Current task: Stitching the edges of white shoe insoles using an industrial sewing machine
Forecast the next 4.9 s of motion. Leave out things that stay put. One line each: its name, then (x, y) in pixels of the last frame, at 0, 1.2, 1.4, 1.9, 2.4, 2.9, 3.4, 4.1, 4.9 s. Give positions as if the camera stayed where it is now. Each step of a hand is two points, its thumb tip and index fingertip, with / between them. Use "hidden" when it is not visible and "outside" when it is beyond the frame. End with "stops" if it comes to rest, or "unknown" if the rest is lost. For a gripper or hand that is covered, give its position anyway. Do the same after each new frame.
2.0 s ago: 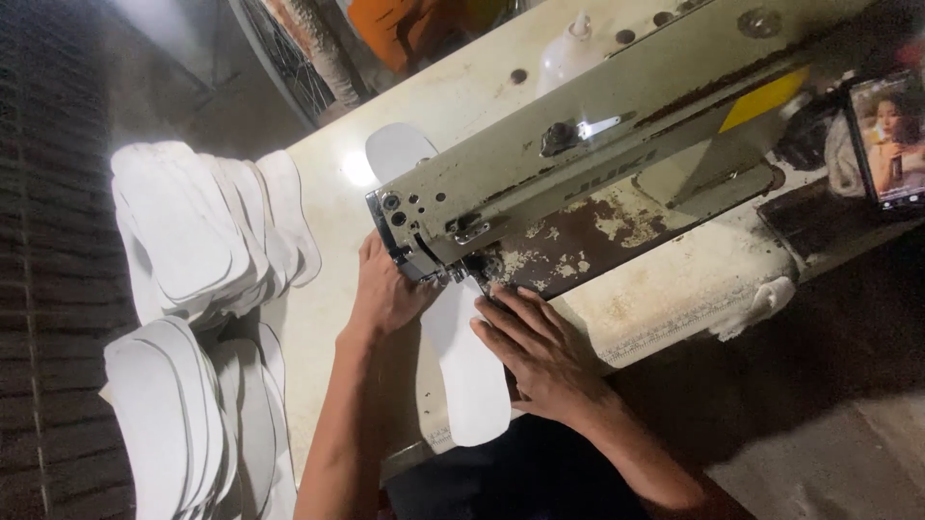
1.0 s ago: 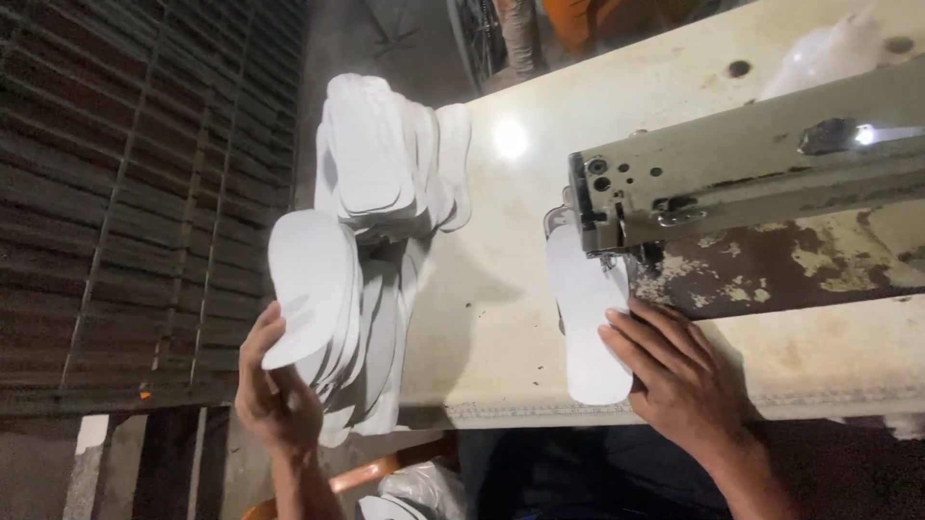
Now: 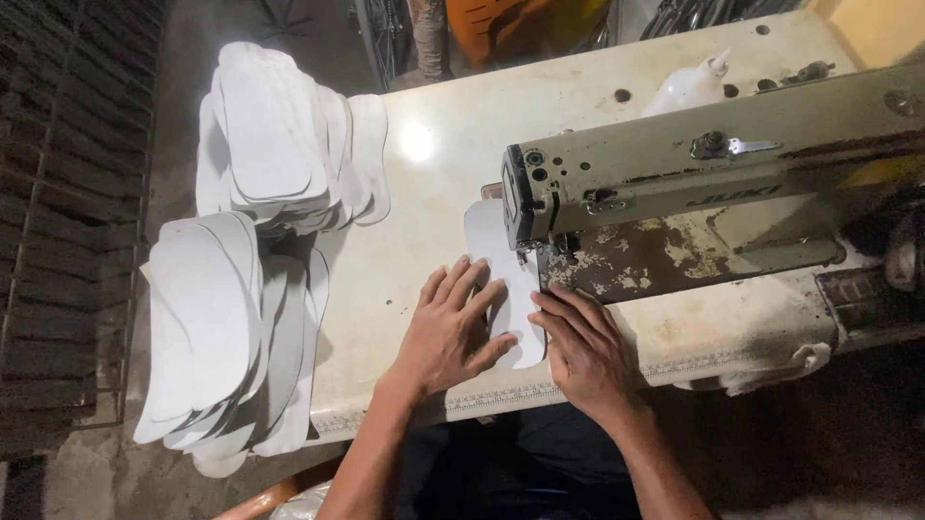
white shoe insole: (503, 283) (498, 254) (498, 250) (495, 236) (493, 227) (489, 215) (483, 207) (455, 236) (476, 299)
left hand: (517, 343)/(504, 283) (512, 312)/(495, 250) (510, 306)/(494, 247) (508, 292)/(495, 239) (510, 282)/(493, 230) (505, 269)/(494, 221) (511, 257)/(492, 215) (496, 273)/(473, 239) (484, 333)/(470, 296)
right hand: (555, 329)/(531, 320) (541, 321)/(532, 310) (538, 321)/(534, 308) (528, 324)/(529, 301) (525, 329)/(527, 296) (519, 331)/(526, 291) (510, 330)/(523, 288) (523, 326)/(534, 291) (526, 332)/(542, 290)

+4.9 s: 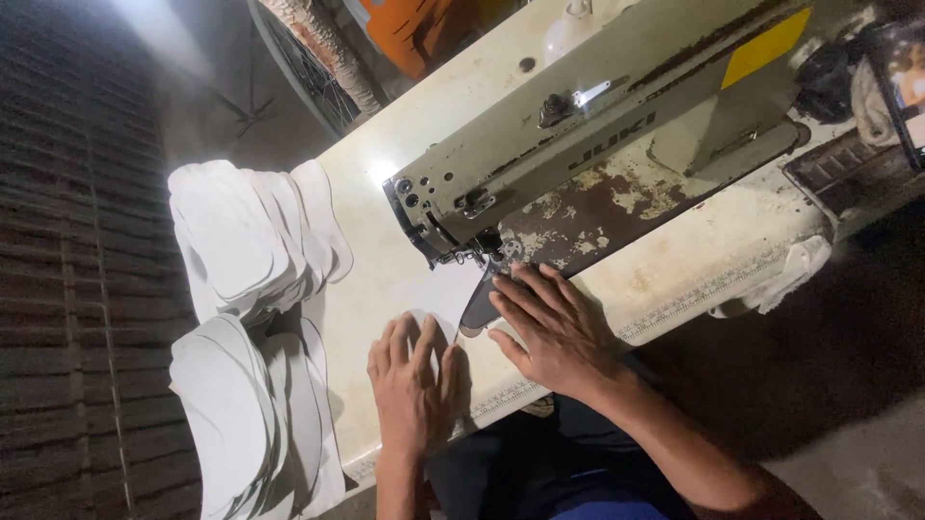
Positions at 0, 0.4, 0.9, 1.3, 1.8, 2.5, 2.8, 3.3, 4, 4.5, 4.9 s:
white shoe insole: (438, 321) (466, 330) (479, 325) (478, 317) (466, 299) (457, 277) (457, 269) (451, 258) (434, 240) (425, 234) (417, 229)
left hand: (453, 350)/(433, 319) (502, 408)/(471, 362) (511, 404)/(500, 375) (517, 389)/(490, 342) (509, 374)/(482, 330) (485, 353)/(458, 304) (480, 345)/(454, 299) (480, 334)/(449, 290) (468, 309)/(442, 261) (462, 298)/(440, 254) (464, 289)/(436, 251)
right hand: (493, 335)/(490, 293) (494, 333)/(493, 296) (501, 322)/(498, 295) (508, 322)/(498, 290) (510, 319)/(500, 286) (500, 321)/(497, 288) (496, 323)/(498, 290) (494, 323)/(493, 299) (489, 328)/(483, 300) stops

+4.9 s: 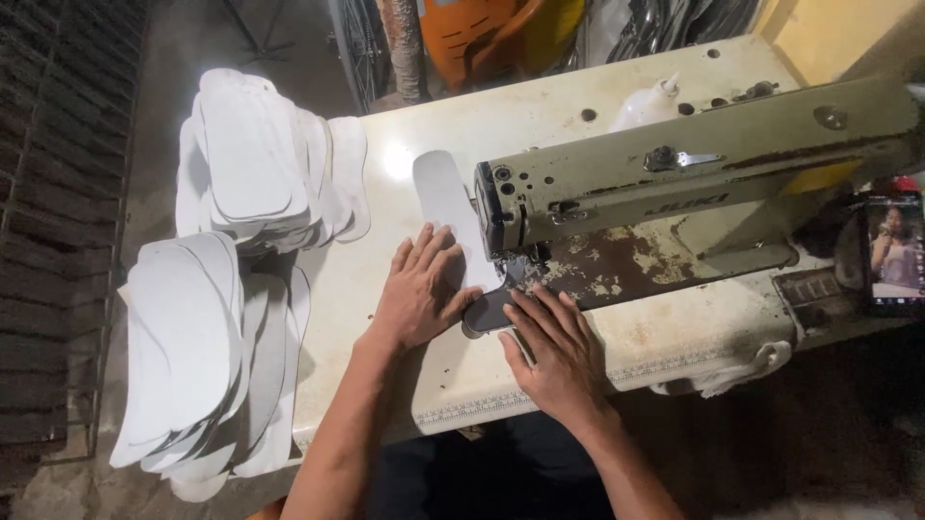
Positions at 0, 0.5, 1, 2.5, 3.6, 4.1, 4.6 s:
white shoe insole: (455, 221) (430, 250) (424, 285) (483, 319) (470, 293) (469, 281) (467, 270)
left hand: (483, 292)/(463, 248) (480, 316)/(453, 272) (482, 339)/(454, 301) (435, 454)/(443, 450) outside unknown
right hand: (500, 337)/(506, 311) (501, 337)/(507, 314) (500, 338)/(507, 314) (498, 372)/(497, 335) (493, 372)/(488, 329) (490, 359)/(493, 318) (498, 350)/(503, 316)

